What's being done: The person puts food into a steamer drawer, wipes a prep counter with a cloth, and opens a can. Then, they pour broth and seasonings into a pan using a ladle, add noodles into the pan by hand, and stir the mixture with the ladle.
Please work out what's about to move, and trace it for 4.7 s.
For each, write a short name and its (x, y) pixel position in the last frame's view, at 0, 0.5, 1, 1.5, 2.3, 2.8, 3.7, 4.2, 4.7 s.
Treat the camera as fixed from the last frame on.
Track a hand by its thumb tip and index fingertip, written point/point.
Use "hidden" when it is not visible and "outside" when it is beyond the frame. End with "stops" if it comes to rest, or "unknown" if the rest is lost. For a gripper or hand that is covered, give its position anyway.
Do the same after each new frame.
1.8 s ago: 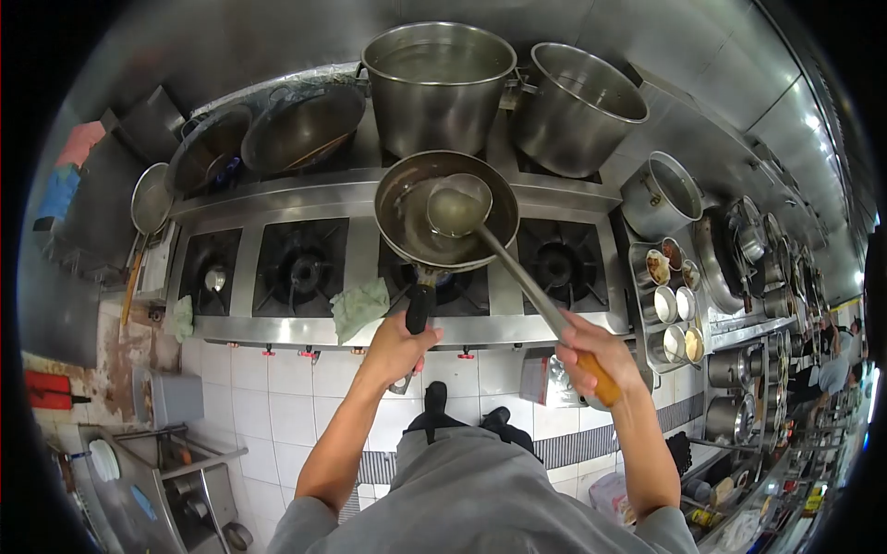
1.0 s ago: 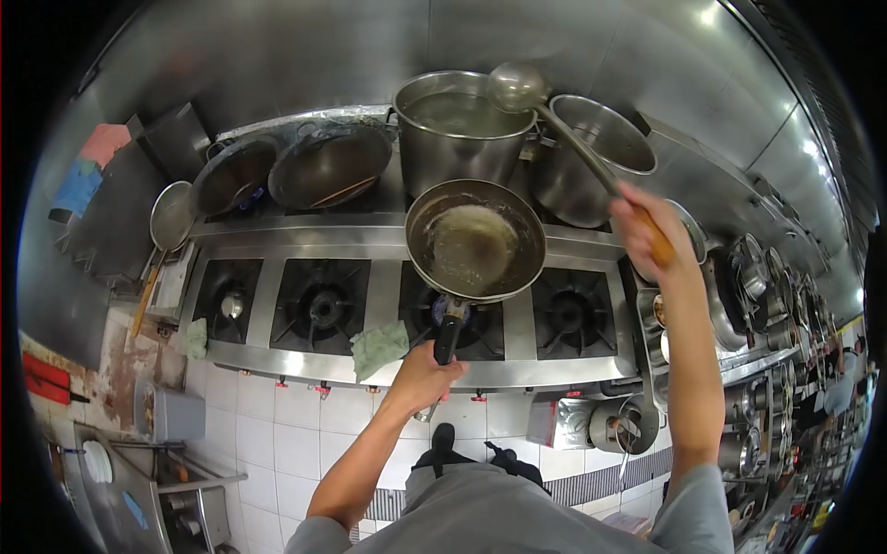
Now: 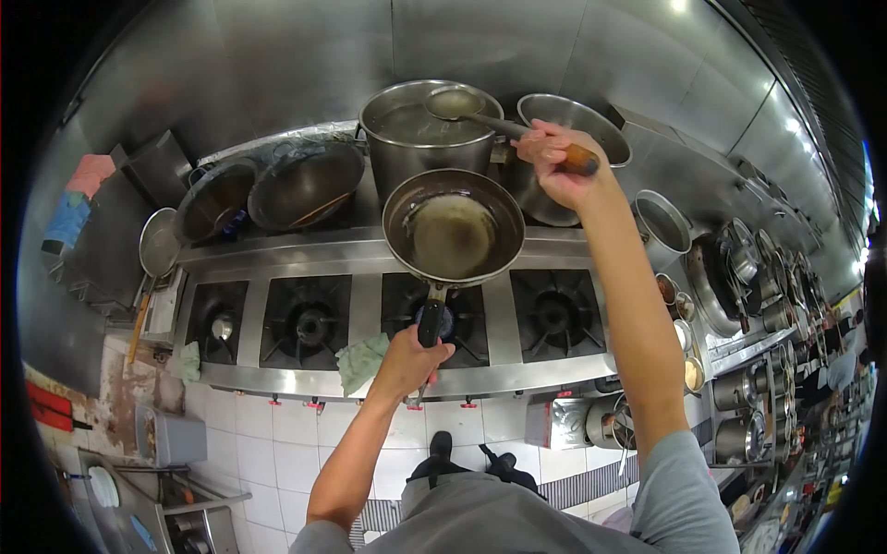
frying pan with black handle: (453, 229) (451, 260) (440, 317) stops
steel ladle with wooden handle: (507, 127) (524, 307) (488, 357) (494, 355) (488, 359) (491, 368) (567, 411) (649, 451) (612, 401)
light green cloth: (360, 363) (360, 363) (360, 363) (360, 357) (316, 374) stops
left hand: (451, 348)/(436, 350) (453, 381)/(439, 382) (443, 409)/(434, 411) (388, 377)/(384, 363) (409, 411)/(410, 412) (403, 414)/(414, 418) (445, 399)/(433, 407) (525, 458)/(511, 451) (578, 477)/(575, 459)
right hand: (540, 123)/(541, 132) (583, 327)/(568, 342) (525, 399)/(513, 387) (523, 413)/(522, 389) (506, 433)/(515, 400) (506, 448)/(517, 414) (569, 480)/(565, 453) (606, 514)/(617, 481) (638, 443)/(637, 429)

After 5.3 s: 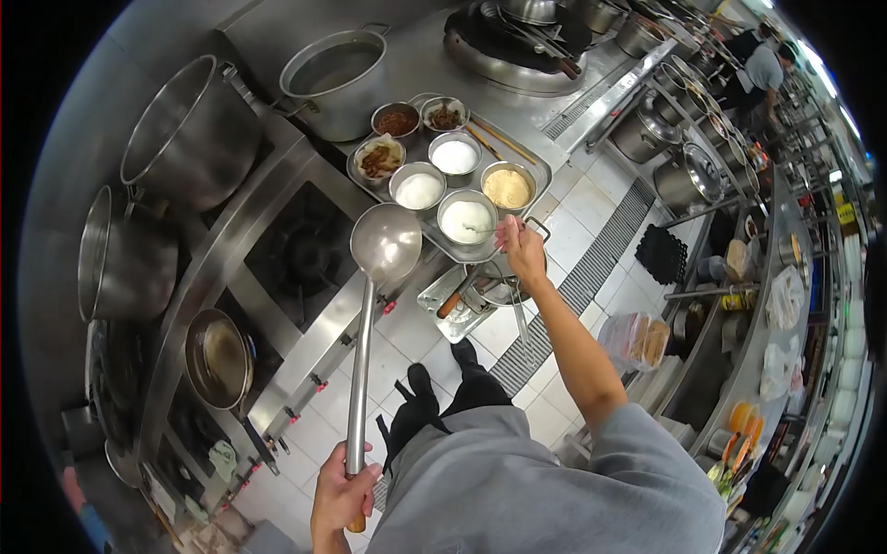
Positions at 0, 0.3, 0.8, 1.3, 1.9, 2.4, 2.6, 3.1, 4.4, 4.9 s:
steel ladle with wooden handle: (362, 363) (389, 342) (415, 318) (416, 310) (417, 308) (413, 315) (412, 311) (419, 302) (386, 307) (353, 327)
small long-handled metal spoon: (486, 230) (500, 217) (534, 195) (539, 196) (486, 210) (539, 204) (531, 202) (494, 187) (448, 204) (467, 159)
left hand: (376, 468)/(367, 451) (403, 444)/(394, 428) (425, 425)/(417, 410) (425, 414)/(417, 402) (424, 410)/(423, 398) (422, 415)/(421, 404) (422, 414)/(420, 402) (427, 400)/(427, 390) (401, 406)/(403, 396) (380, 422)/(380, 411)
right hand: (509, 216)/(499, 230) (534, 201)/(515, 215) (554, 191)/(548, 196) (574, 193)/(556, 199) (499, 232)/(500, 221) (558, 197)/(549, 202) (558, 195)/(547, 201) (535, 189)/(522, 196) (466, 225)/(460, 209) (493, 158)/(487, 160)

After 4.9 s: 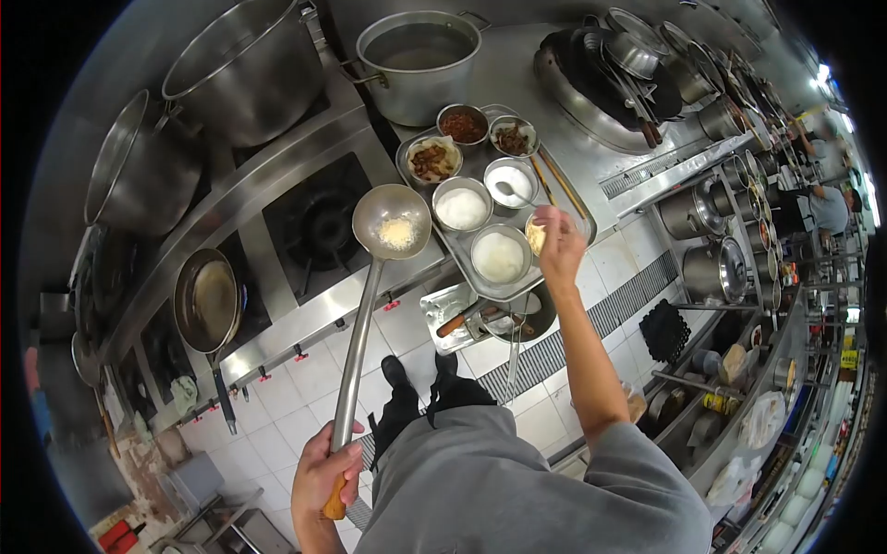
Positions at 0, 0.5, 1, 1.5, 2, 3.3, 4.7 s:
steel ladle with wooden handle: (356, 343) (345, 345) (268, 375) (192, 392) (198, 372) (197, 368) (190, 368)
small long-handled metal spoon: (525, 201) (539, 233) (494, 226) (279, 269) (205, 269) hidden hidden
left hand: (358, 446)/(359, 432) (348, 448)/(351, 435) (292, 464)/(300, 451) (223, 422)/(223, 423) (218, 406)/(223, 405) (219, 390)/(228, 396) (215, 406)/(215, 407)
right hand: (552, 211)/(544, 209) (574, 218)/(560, 229) (545, 209)/(523, 219) (306, 269)/(304, 265) (221, 264)/(228, 261) (462, 126)/(467, 118) (243, 187)/(247, 179)

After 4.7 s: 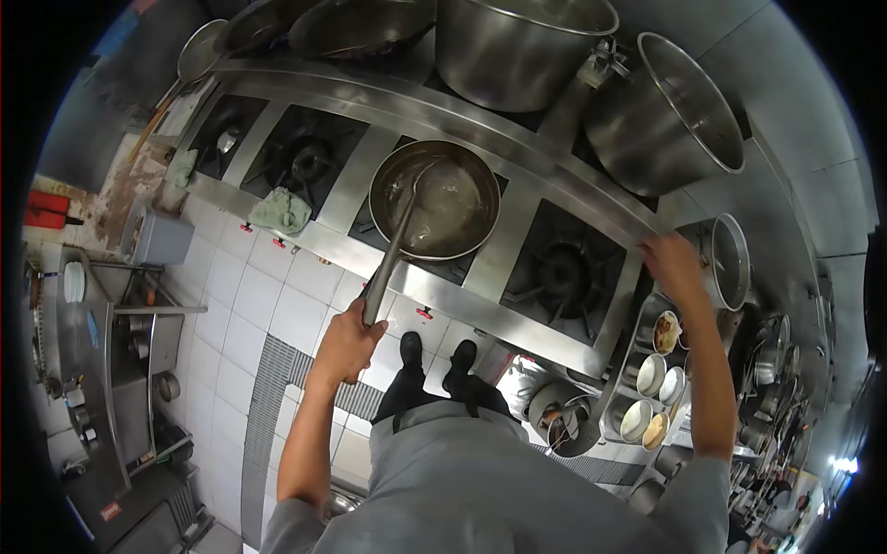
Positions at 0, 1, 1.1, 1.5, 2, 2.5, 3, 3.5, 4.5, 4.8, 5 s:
small long-handled metal spoon: hidden hidden hidden hidden (653, 363) (497, 219) (475, 233) (484, 226) (483, 223) (482, 223) (475, 226)
left hand: (387, 326)/(373, 317) (370, 323)/(366, 314) (376, 322)/(372, 319) (383, 306)/(386, 309) (400, 324)/(392, 317) (399, 330)/(383, 316) (396, 326)/(392, 329) (398, 323)/(395, 324) (322, 409)/(319, 407) (375, 501)/(381, 504) (407, 507)/(411, 507)
right hand: (643, 251)/(644, 247) (447, 189)/(448, 182) (450, 189)/(450, 175) (645, 316)/(632, 312) (674, 381)/(661, 378) (513, 224)/(510, 227) (484, 236)/(494, 242) (495, 238)/(505, 239) (494, 226)/(503, 227) stops

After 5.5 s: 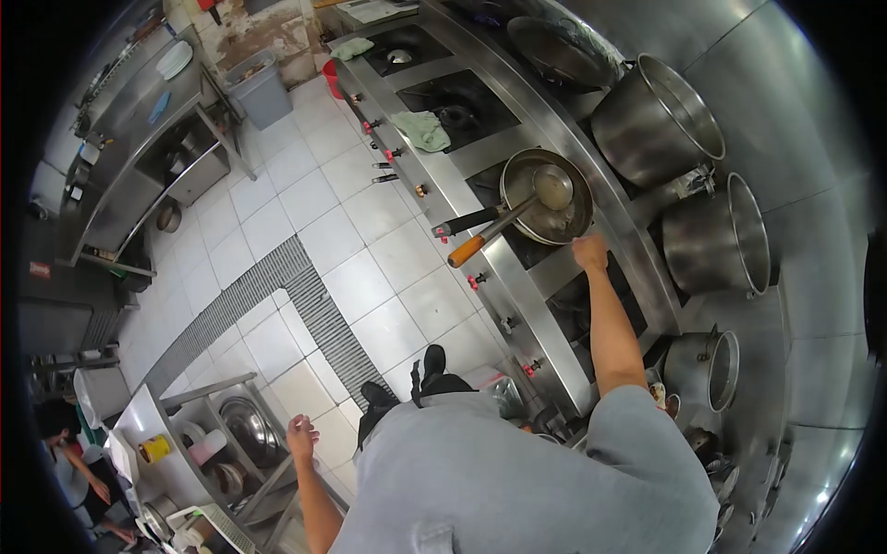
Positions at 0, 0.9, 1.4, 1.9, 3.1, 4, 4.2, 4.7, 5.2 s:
small long-handled metal spoon: (567, 240) (567, 229) (568, 224) (588, 228) hidden (582, 234) (534, 244) (386, 278) (259, 313)
left hand: (306, 418)/(306, 418) (325, 448)/(324, 448) (326, 444)/(323, 444) (330, 462)/(330, 462) (329, 516)/(330, 517) (331, 504)/(333, 505) (329, 499)/(330, 499) (321, 486)/(320, 485) outside
right hand: (575, 234)/(581, 242) (574, 228)/(576, 237) (571, 226)/(574, 235) (595, 238)/(600, 237) (575, 239)/(587, 242) (583, 243)/(587, 242) (564, 269)/(567, 271) (551, 184)/(556, 178) (279, 315)/(287, 319)

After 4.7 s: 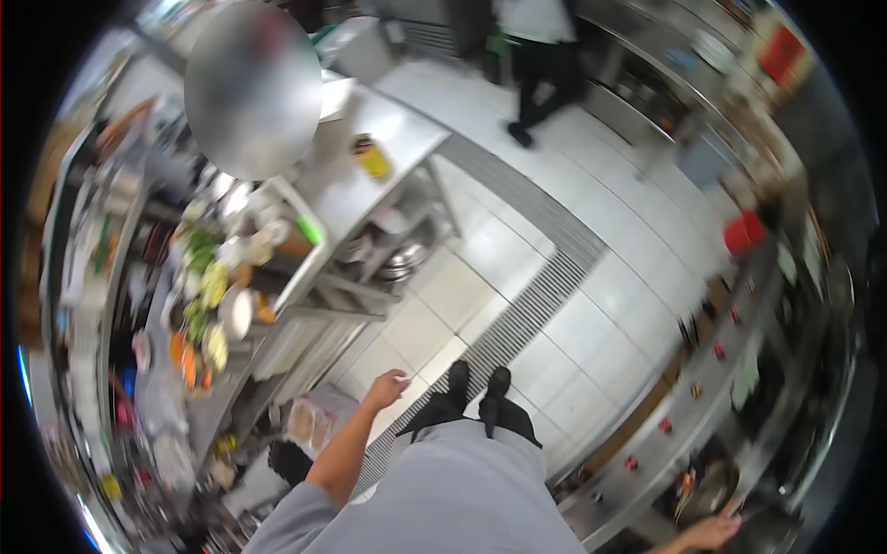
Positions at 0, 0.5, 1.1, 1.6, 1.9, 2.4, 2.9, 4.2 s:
small long-handled metal spoon: (661, 428) (609, 308) (592, 275) (528, 269) (532, 280) (519, 273) (497, 250) (440, 281)
white paper towel: hidden hidden hidden hidden hidden (78, 231) (73, 241) (445, 251)
left hand: (408, 383)/(403, 377) (275, 343)/(272, 331) (81, 242)/(77, 236) (86, 241)/(83, 234) (85, 243)/(83, 231) (76, 237)/(71, 234) (69, 249)/(69, 251) (416, 230)/(432, 225)
right hand: (732, 520)/(734, 520) (615, 336)/(608, 340) (577, 319)/(576, 315) (519, 302)/(514, 304) (527, 306)/(522, 307) (516, 304)/(517, 303) (492, 290)/(495, 290) (439, 302)/(440, 303)

